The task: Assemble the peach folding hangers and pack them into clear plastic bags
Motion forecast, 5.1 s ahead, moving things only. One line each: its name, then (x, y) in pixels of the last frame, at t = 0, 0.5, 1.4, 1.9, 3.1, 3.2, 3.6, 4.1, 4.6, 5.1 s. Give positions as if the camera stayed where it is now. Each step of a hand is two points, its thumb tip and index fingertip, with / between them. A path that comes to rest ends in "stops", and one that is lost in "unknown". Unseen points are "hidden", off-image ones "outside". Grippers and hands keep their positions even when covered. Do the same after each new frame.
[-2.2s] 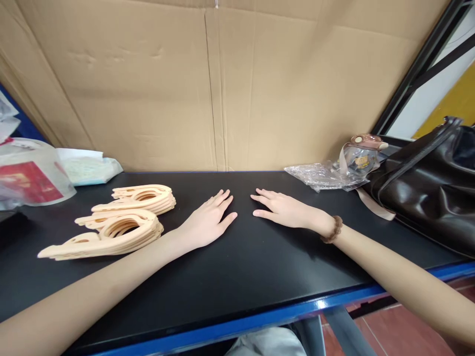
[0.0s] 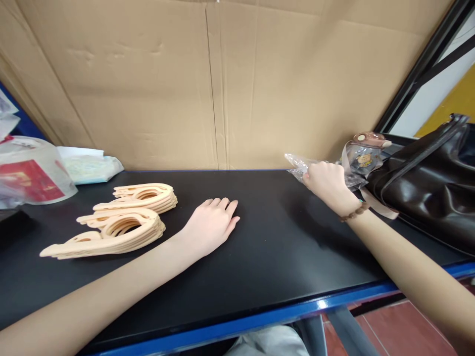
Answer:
clear plastic bag: (308, 169) (257, 200) (250, 211) (251, 210) (260, 215) (267, 220) (273, 221) (255, 206) (256, 213) (256, 213)
left hand: (236, 215)/(235, 207) (230, 199)/(235, 188) (229, 210)/(225, 199) (226, 206)/(222, 188) (240, 204)/(244, 192) (245, 212)/(249, 197) (256, 226)/(253, 189) (234, 204)/(223, 187) (255, 248)/(242, 193) (253, 242)/(245, 200)
right hand: (304, 175)/(308, 179) (273, 181)/(271, 186) (268, 206)/(259, 201) (277, 200)/(272, 194) (256, 214)/(243, 190) (256, 217)/(245, 204) (253, 226)/(237, 199) (293, 174)/(284, 181) (302, 171)/(303, 170) (196, 195)/(188, 184)

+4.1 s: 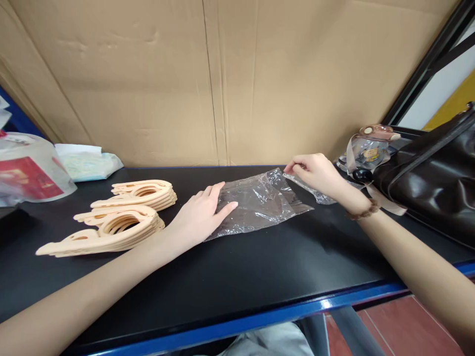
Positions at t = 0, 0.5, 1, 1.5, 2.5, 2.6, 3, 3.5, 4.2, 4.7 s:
clear plastic bag: (256, 203) (257, 210) (257, 210) (257, 210) (257, 210) (257, 210) (259, 204) (257, 204) (263, 216) (264, 217)
peach folding hanger: (144, 187) (144, 187) (144, 187) (144, 187) (283, 171) (290, 171) (302, 185) (309, 170) (254, 199) (238, 204)
left hand: (235, 201)/(223, 184) (257, 246)/(243, 190) (255, 240)/(246, 197) (255, 244)/(246, 198) (256, 243)/(250, 196) (253, 242)/(248, 195) (247, 238)/(241, 194) (249, 237)/(240, 195) (251, 246)/(247, 203) (255, 255)/(247, 204)
right hand: (296, 169)/(287, 177) (305, 166)/(306, 166) (195, 191)/(186, 180) (150, 206)/(129, 178) (286, 182)/(283, 155) (293, 182)/(290, 156) (312, 196)/(293, 164) (320, 180)/(305, 151) (269, 207)/(266, 171) (270, 212)/(260, 173)

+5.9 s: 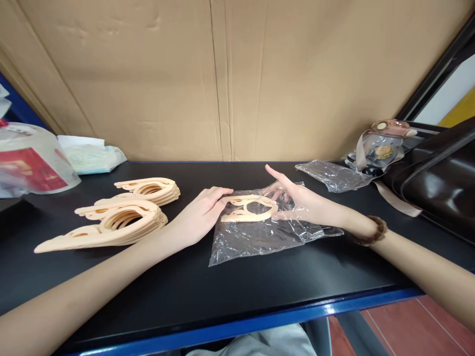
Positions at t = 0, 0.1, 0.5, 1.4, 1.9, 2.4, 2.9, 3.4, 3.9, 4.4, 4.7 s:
clear plastic bag: (266, 225) (264, 227) (267, 229) (261, 235) stops
peach folding hanger: (250, 209) (249, 208) (248, 205) (240, 207) stops
peach folding hanger: (147, 184) (147, 184) (147, 184) (142, 187) (205, 175) (235, 171) (262, 168) (315, 187) (284, 227) (264, 239) (248, 243)
left hand: (225, 198)/(233, 193) (225, 202)/(234, 195) (240, 214)/(240, 198) (244, 225)/(246, 207) (244, 226)/(245, 207) (232, 218)/(232, 199) (231, 211)/(231, 196) (230, 206)/(229, 191) (233, 210)/(235, 198) (225, 202)/(232, 197) (222, 200)/(232, 200)
right hand: (272, 219)/(266, 167) (272, 215)/(266, 166) (269, 211)/(266, 167) (162, 204)/(164, 200) (226, 187)/(231, 186) unknown

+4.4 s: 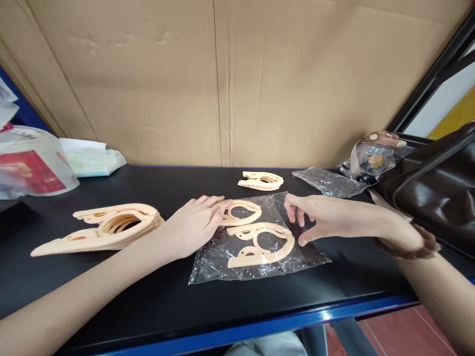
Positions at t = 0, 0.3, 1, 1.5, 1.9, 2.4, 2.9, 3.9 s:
peach folding hanger: (261, 244) (245, 249) (237, 251) stops
peach folding hanger: (261, 179) (261, 179) (261, 179) (261, 177) (283, 172) (301, 215) (253, 211) (238, 209)
left hand: (224, 208)/(231, 202) (220, 205)/(230, 205) (220, 205)/(232, 204) (224, 204)/(232, 201) (223, 203)/(231, 198) (222, 202)/(231, 200) (222, 198)/(230, 198) (221, 197)/(230, 199)
right hand: (297, 244)/(294, 220) (281, 248)/(285, 227) (288, 227)/(288, 211) (263, 191)/(260, 170) (284, 184)/(283, 162) (317, 228)/(306, 203) (261, 224)/(266, 198) (259, 218)/(257, 186)

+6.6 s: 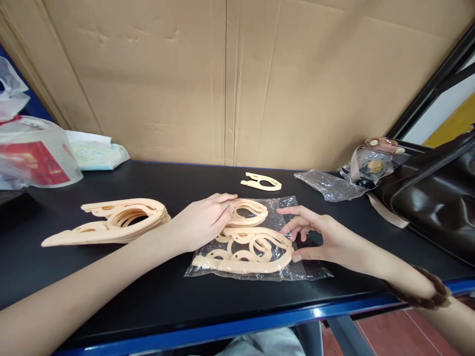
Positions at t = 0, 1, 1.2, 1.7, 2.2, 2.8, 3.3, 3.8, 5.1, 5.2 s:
peach folding hanger: (254, 249) (240, 244) stops
peach folding hanger: (262, 182) (262, 182) (262, 182) (269, 181) (321, 219) (312, 228) (301, 223) (298, 208) (241, 189) (239, 188)
left hand: (236, 206)/(241, 201) (234, 205)/(239, 201) (234, 204)/(240, 200) (234, 204)/(241, 200) (234, 204)/(239, 199) (233, 206)/(240, 200) (233, 206)/(240, 199) (233, 204)/(239, 198) (243, 185)/(250, 184) (238, 182)/(246, 184)
right hand: (290, 257)/(276, 214) (294, 188)/(286, 177) (277, 181)/(274, 171) (270, 190)/(273, 172) (330, 233)/(324, 203) (324, 239)/(311, 212) (316, 233)/(301, 206) (300, 208)/(297, 191) (249, 204)/(250, 172) (255, 195)/(250, 174)

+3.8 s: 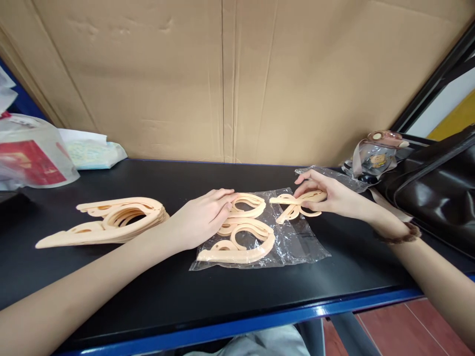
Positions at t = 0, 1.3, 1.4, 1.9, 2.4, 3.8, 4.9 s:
peach folding hanger: (300, 205) (240, 186) (238, 186) (232, 191) (233, 192) (236, 191) (285, 169)
left hand: (233, 202)/(239, 195) (242, 182)/(249, 181) (237, 180)/(245, 181) (244, 191)/(241, 193) (240, 196)/(243, 182) (236, 192)/(233, 188) (231, 172)/(231, 183)
right hand: (302, 205)/(298, 187) (249, 202)/(249, 168) (255, 192)/(250, 171) (246, 209)/(247, 198) (247, 211)/(243, 205) (257, 203)/(248, 177) (283, 194)/(286, 150)

